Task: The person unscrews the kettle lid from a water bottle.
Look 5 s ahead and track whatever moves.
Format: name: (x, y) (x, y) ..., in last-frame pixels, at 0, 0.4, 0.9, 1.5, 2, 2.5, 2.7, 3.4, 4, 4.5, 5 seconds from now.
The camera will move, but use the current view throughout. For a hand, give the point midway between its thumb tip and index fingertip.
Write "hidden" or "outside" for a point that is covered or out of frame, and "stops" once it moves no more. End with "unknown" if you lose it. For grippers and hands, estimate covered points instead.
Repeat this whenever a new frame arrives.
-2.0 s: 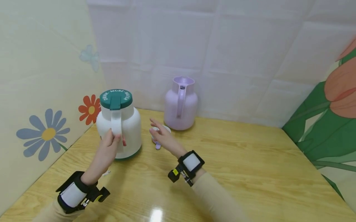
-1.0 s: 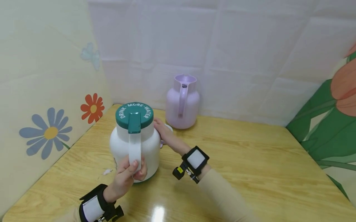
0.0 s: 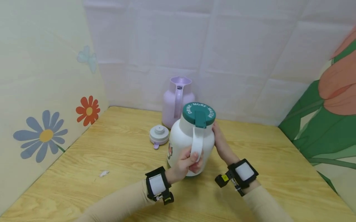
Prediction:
white thermos jug: (191, 144) (199, 143) stops
green and white kettle lid: (199, 113) (207, 114) stops
left hand: (207, 157) (216, 157) (219, 157) (222, 155) (220, 153) (219, 153) (217, 153) (220, 152) stops
right hand: (217, 119) (225, 121) (228, 121) (220, 114) (215, 120) (223, 119) (227, 117) (224, 114) (212, 117) (220, 119) (223, 119)

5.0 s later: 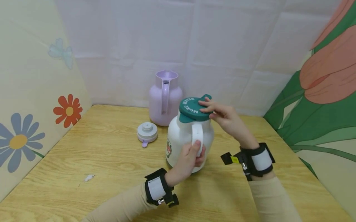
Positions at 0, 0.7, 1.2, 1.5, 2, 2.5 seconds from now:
left hand: (209, 148) (210, 148) (210, 148) (211, 149) (190, 129) unknown
right hand: (211, 114) (206, 114) (210, 111) (209, 111) (219, 125) unknown

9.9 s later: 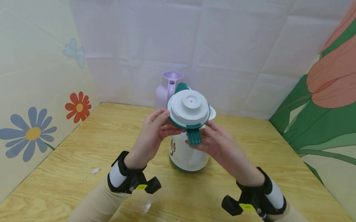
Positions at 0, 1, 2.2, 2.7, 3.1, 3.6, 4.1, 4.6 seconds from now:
green and white kettle lid: (189, 110) (209, 101) hidden hidden (236, 134) (236, 134) (236, 135) (232, 134)
left hand: (181, 112) (203, 139) (214, 153) (214, 154) (214, 153) (213, 153) (214, 153) (206, 161)
right hand: (206, 121) (218, 129) unknown

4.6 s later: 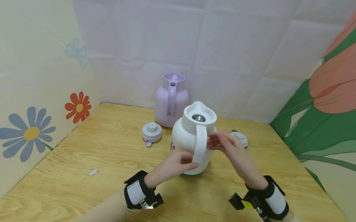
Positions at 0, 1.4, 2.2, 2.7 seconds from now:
white thermos jug: (194, 140) (215, 115) (228, 94) (223, 107)
left hand: (206, 165) (219, 161) (173, 174) (156, 186)
right hand: (220, 133) (228, 152) (248, 88) (241, 97)

